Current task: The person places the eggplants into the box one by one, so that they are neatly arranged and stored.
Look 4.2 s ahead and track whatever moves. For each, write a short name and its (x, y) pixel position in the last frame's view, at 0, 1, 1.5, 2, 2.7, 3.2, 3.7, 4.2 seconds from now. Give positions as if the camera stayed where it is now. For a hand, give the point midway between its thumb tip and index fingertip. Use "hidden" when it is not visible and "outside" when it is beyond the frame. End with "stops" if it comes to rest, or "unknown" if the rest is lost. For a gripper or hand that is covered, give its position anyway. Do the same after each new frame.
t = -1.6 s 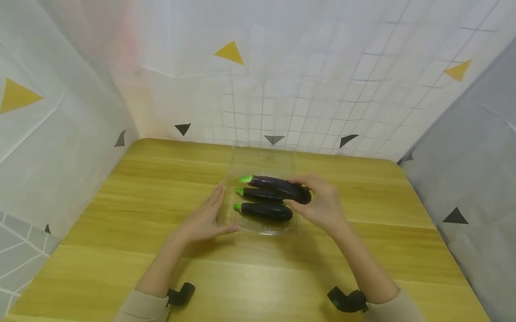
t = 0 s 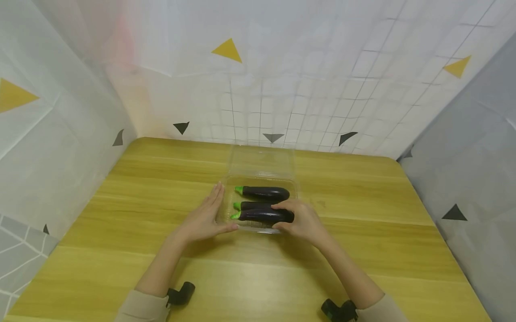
right hand: (278, 218) (282, 214) (300, 203) (306, 199) (308, 197) (308, 191) (308, 187) (306, 183)

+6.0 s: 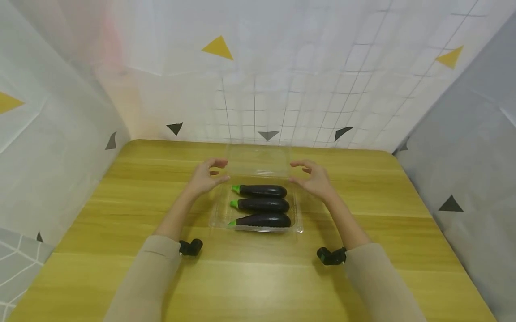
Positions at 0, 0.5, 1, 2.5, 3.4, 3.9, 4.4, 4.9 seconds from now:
left hand: (233, 170) (231, 165) (229, 165) (229, 167) (228, 157) (228, 159) (227, 153) (226, 151)
right hand: (295, 172) (293, 171) (294, 171) (298, 167) (300, 168) (306, 160) stops

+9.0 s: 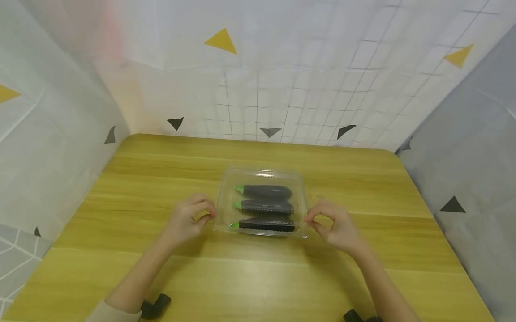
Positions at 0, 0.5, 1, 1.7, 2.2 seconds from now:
left hand: (218, 217) (218, 222) (216, 225) (221, 227) (221, 227)

